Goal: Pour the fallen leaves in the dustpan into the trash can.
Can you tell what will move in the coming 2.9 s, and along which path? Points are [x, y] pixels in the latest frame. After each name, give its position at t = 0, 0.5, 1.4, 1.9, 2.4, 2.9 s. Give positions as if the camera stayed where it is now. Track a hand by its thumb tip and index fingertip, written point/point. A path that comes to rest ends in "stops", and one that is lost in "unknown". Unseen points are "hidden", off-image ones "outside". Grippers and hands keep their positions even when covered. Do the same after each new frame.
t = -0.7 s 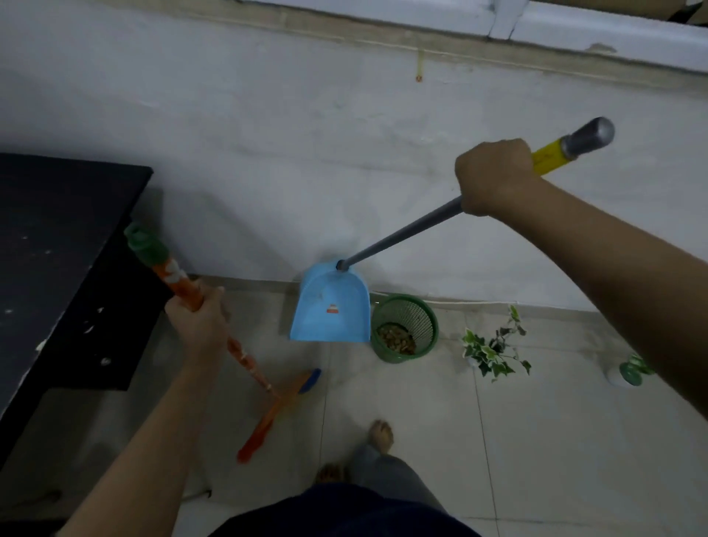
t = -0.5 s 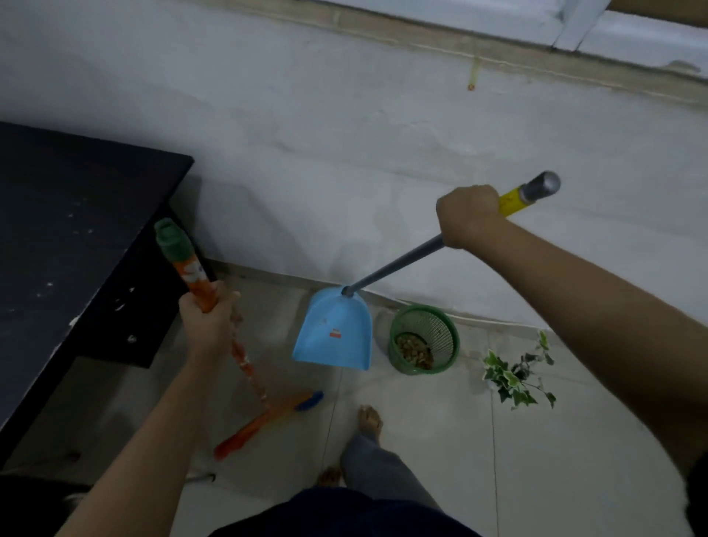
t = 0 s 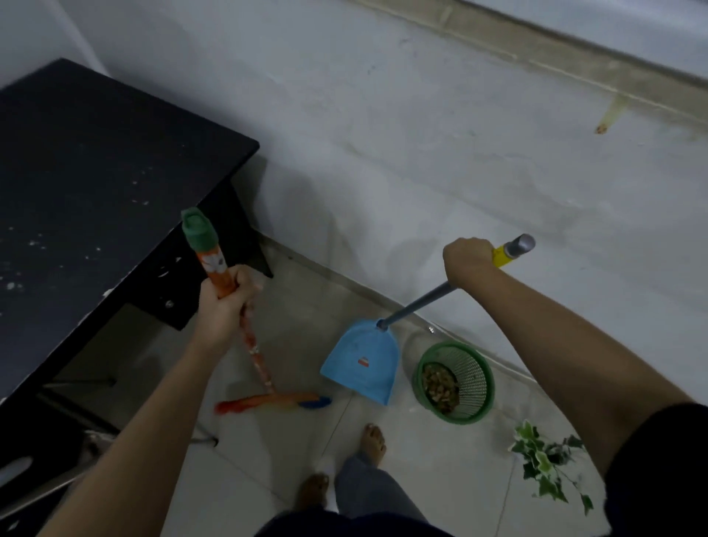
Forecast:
blue long-handled dustpan: [366, 353] [377, 334] [383, 334] [377, 326] stops
orange broom with green cap: [250, 341] [272, 310] [290, 301] [332, 285] [352, 244] [353, 221]
left hand: [261, 287]/[245, 301] [274, 272]/[261, 277] [281, 262]/[282, 268] [342, 220]/[336, 239] [384, 162]/[371, 168] [384, 150]/[380, 147]
right hand: [462, 274]/[460, 267] [447, 251]/[445, 252] [418, 241]/[411, 238] [313, 291]/[316, 286] [344, 227]/[343, 233] [355, 205]/[354, 212]

